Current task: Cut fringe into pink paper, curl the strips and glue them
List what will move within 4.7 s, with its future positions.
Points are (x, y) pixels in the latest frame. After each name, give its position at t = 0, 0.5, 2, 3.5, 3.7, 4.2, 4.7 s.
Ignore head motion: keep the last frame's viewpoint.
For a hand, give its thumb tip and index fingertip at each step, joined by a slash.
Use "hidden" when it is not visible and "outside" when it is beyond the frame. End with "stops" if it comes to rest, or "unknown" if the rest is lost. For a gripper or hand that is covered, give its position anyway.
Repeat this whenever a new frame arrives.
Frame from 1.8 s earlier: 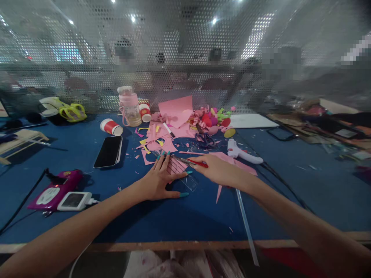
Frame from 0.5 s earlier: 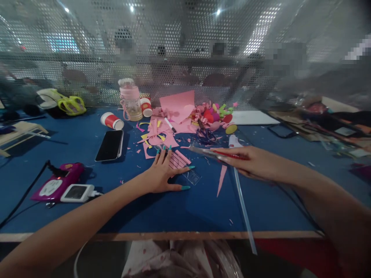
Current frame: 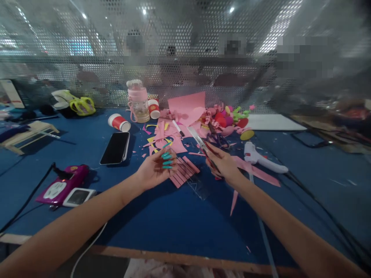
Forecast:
left hand: (169, 147)/(169, 154) (171, 149)/(167, 155) (169, 158)/(166, 156) (188, 182)/(185, 159) (193, 196)/(191, 163) (192, 200)/(196, 174) unknown
right hand: (206, 149)/(204, 139) (204, 151)/(202, 142) (203, 152)/(201, 143) (202, 158)/(204, 140) (200, 164)/(202, 141) (198, 168)/(198, 144) (200, 165)/(200, 144)

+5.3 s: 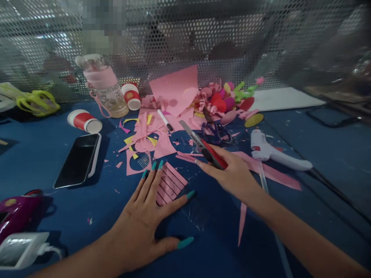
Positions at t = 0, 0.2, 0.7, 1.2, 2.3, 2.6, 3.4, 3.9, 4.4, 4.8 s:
red utility knife: (205, 147) (207, 146) (207, 145) (207, 146) (206, 146) (206, 146) (207, 146) (206, 147) (202, 174) (197, 178)
right hand: (200, 160)/(198, 146) (202, 158)/(199, 148) (203, 158)/(200, 148) (204, 156)/(200, 148) (203, 157)/(200, 147) (203, 157)/(200, 147) (204, 157)/(200, 147) (204, 157)/(201, 146) (204, 182)/(195, 161) (198, 186)/(189, 165)

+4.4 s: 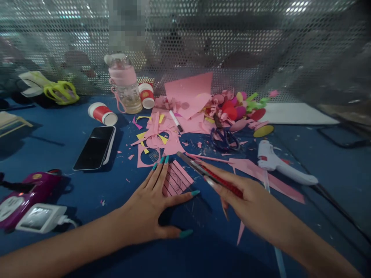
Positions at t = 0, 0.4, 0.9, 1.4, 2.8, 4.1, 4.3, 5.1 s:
red utility knife: (210, 175) (205, 177) (217, 154) (216, 157) (219, 155) (222, 154) stops
clear plastic ruler: (179, 184) (177, 189) (175, 195) hidden (181, 188) stops
left hand: (183, 236)/(195, 193) (182, 241)/(193, 196) (185, 247)/(196, 205) unknown
right hand: (212, 181)/(204, 162) (206, 184)/(198, 165) (217, 164)/(214, 147) (217, 166)/(215, 147) (217, 163)/(217, 145) (220, 160)/(219, 144) stops

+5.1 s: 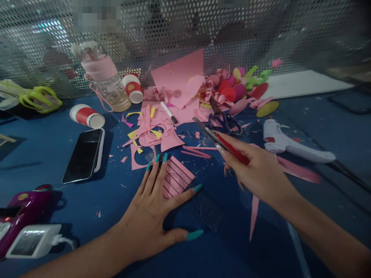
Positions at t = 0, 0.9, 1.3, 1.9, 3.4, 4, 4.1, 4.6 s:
red utility knife: (222, 142) (222, 142) (221, 142) (222, 143) (219, 144) (220, 145) (219, 145) (215, 150)
right hand: (220, 150)/(217, 133) (221, 151)/(217, 134) (221, 150)/(217, 134) (222, 150)/(217, 133) (219, 153)/(216, 135) (219, 153)/(215, 135) (218, 153)/(215, 135) (215, 159)/(210, 141)

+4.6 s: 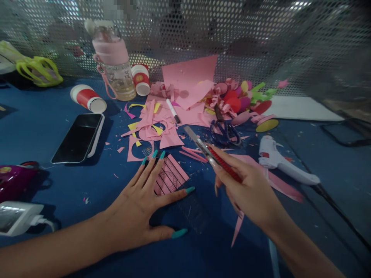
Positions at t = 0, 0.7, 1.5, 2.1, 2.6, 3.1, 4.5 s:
red utility knife: (213, 155) (210, 163) (198, 171) (197, 152) (197, 152) (197, 155) (198, 157)
right hand: (213, 163)/(210, 146) (211, 171)/(205, 153) (198, 181)/(191, 161) (196, 168)/(194, 157) (196, 169)/(192, 158) (196, 169)/(194, 157) (199, 168)/(194, 158)

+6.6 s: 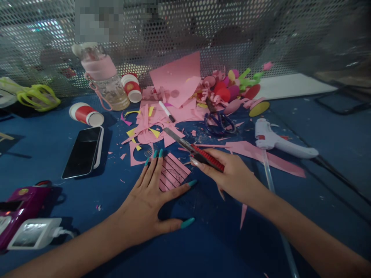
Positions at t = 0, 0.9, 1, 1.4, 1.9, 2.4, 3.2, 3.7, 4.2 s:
red utility knife: (195, 151) (195, 151) (195, 151) (195, 151) (208, 157) (199, 171) (193, 170) (193, 169) (200, 174)
clear plastic ruler: hidden hidden (179, 183) (179, 183) (179, 182) (178, 184) (175, 189) stops
right hand: (197, 161)/(193, 153) (198, 161)/(193, 152) (197, 161)/(193, 153) (198, 161)/(193, 155) (209, 164)/(201, 145) (201, 181)/(191, 159) (193, 182)/(180, 159) (195, 185)/(183, 159) (200, 188)/(188, 164)

